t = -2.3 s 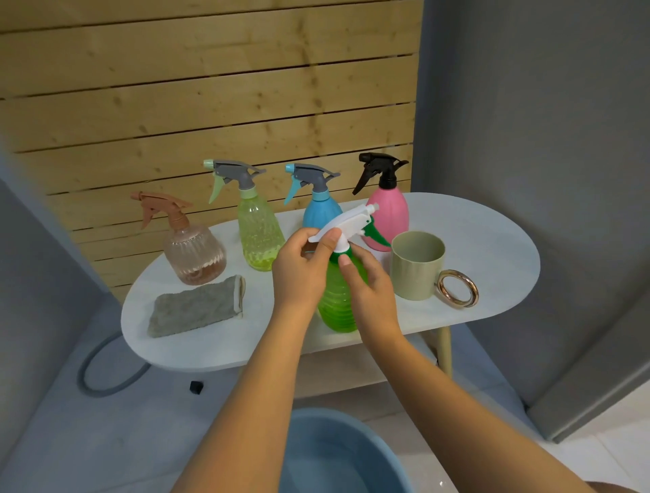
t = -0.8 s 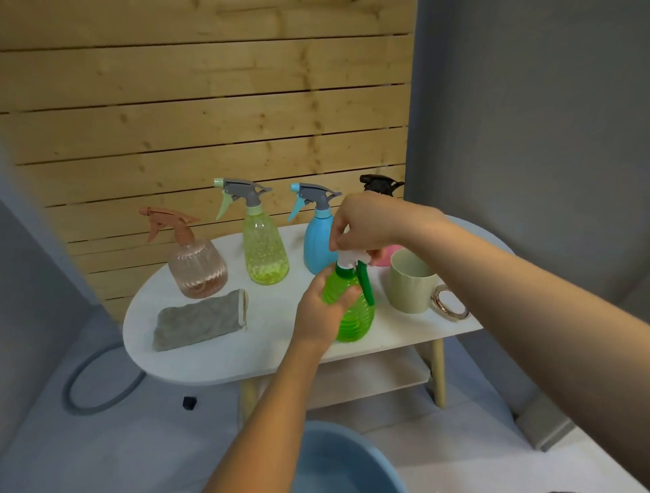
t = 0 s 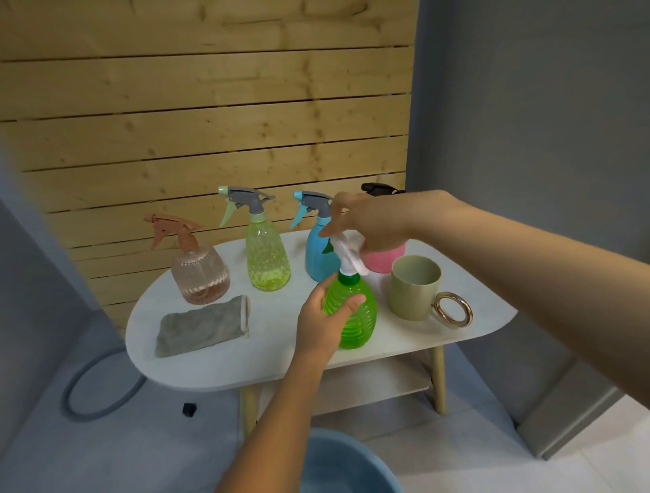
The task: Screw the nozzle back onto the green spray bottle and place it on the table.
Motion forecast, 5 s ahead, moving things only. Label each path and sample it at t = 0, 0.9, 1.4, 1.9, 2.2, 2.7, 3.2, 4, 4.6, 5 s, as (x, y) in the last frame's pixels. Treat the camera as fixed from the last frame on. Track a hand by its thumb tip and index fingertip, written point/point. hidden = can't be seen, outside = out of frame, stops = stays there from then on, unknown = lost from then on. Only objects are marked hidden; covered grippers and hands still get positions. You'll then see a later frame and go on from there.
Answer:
white spray nozzle with green trigger: (347, 250) (344, 258) (352, 249) (354, 257) (348, 261) (355, 251) (359, 263) (355, 254) (355, 247) (360, 262)
right hand: (359, 242)/(318, 230) (328, 246)/(355, 253) (348, 258)/(342, 239) (351, 256)/(334, 256) (324, 261)/(344, 256) (355, 260)/(338, 238) (340, 259)/(331, 257) (324, 228)/(320, 214) (350, 262)/(364, 232) (348, 249)/(365, 265)

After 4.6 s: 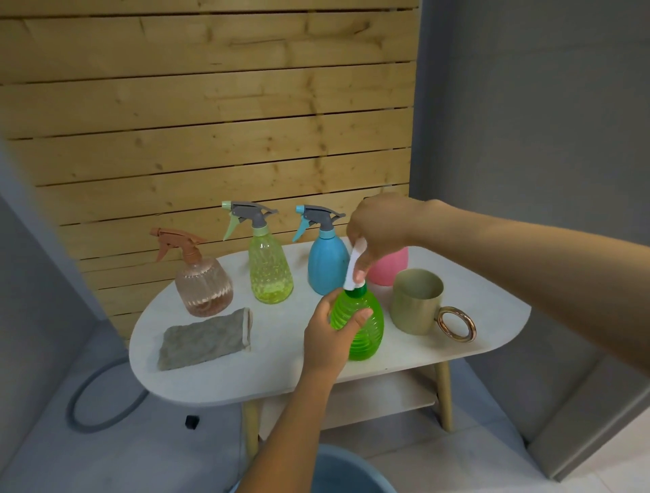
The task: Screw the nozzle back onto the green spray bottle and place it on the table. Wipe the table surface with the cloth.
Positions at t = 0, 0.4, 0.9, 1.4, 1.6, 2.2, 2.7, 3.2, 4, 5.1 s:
green ribbed spray bottle: (359, 323) (357, 325) (359, 324) (359, 324) (359, 324) (360, 319) (456, 213) (447, 241) (441, 245) (441, 245)
white spray nozzle with green trigger: (354, 262) (360, 278) (358, 273) (352, 271) (346, 267) (355, 264) (452, 143) (446, 204) stops
gray cloth: (205, 340) (205, 340) (205, 340) (205, 340) (205, 340) (205, 340) (205, 340) (205, 340) (205, 340) (228, 385)
left hand: (371, 308)/(352, 290) (365, 311)/(347, 291) (374, 310)/(352, 289) (369, 307)/(354, 291) (370, 306)/(353, 291) (389, 327)/(363, 292) (487, 207)/(457, 187) (461, 238)/(445, 231) (400, 254)/(391, 233) (209, 406)/(216, 367)
right hand: (350, 277)/(365, 247) (349, 263)/(366, 280) (338, 255)/(372, 282) (344, 280)/(339, 266) (322, 270)/(358, 258) (372, 296)/(368, 278) (475, 186)/(457, 173) (460, 230)/(451, 216) (432, 248)/(416, 231) (239, 395)/(236, 381)

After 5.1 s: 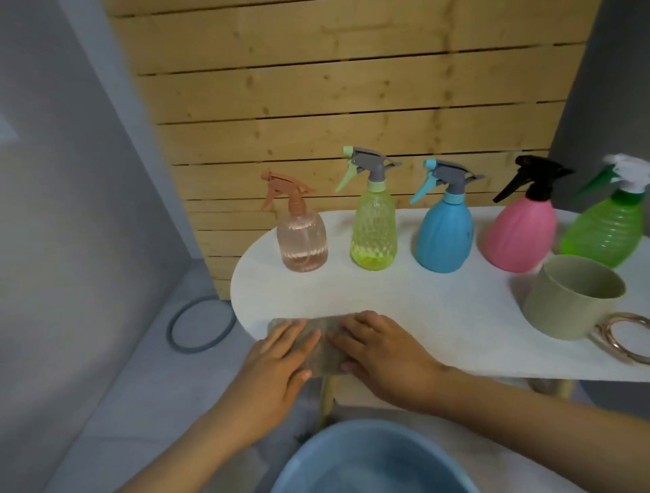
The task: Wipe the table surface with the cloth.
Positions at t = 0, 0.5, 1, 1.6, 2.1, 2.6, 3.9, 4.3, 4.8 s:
gray cloth: (317, 346) (371, 333) (410, 304) (346, 301) (365, 302) (470, 312) (569, 319) (366, 302) (371, 305)
beige mug with gold ring handle: (571, 297) (571, 297) (571, 297) (553, 293) (545, 287) (633, 276) outside (584, 285) (554, 303)
left hand: (313, 367)/(317, 327) (379, 344)/(383, 313) (434, 313)/(419, 285) (384, 307)/(376, 274) (409, 309)/(402, 278) (513, 321)/(514, 286) (647, 334)/(637, 295) (408, 309)/(399, 279) (412, 311)/(404, 279)
right hand: (344, 362)/(336, 346) (407, 338)/(388, 316) (548, 317)/(529, 294) (567, 306)/(572, 270) (579, 289)/(575, 261) outside outside (622, 281)/(616, 259) (596, 293)/(593, 284)

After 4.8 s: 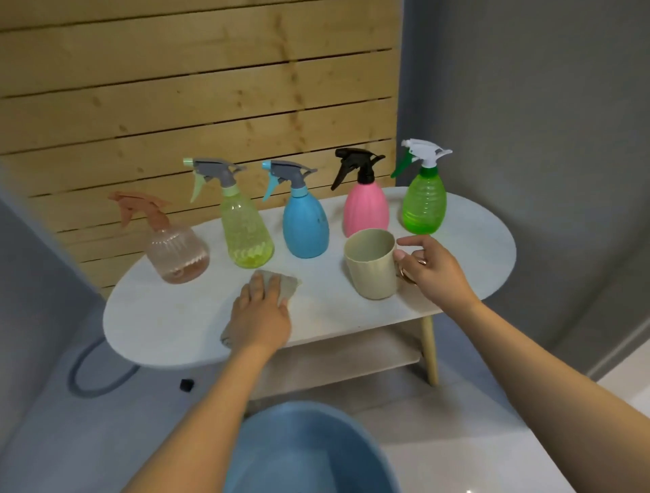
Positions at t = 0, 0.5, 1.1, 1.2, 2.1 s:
gray cloth: (264, 299) (335, 284) (200, 313) (225, 311) (169, 307)
beige mug with gold ring handle: (372, 263) (403, 265) (409, 258) stops
left hand: (278, 296)/(272, 269) (351, 282)/(345, 253) (213, 307)/(201, 283) (240, 307)/(231, 279) (156, 338)/(186, 303)
right hand: (397, 250)/(398, 243) (434, 235)/(424, 232) (341, 243)/(332, 230) (324, 258)/(313, 242) (209, 321)/(203, 298)

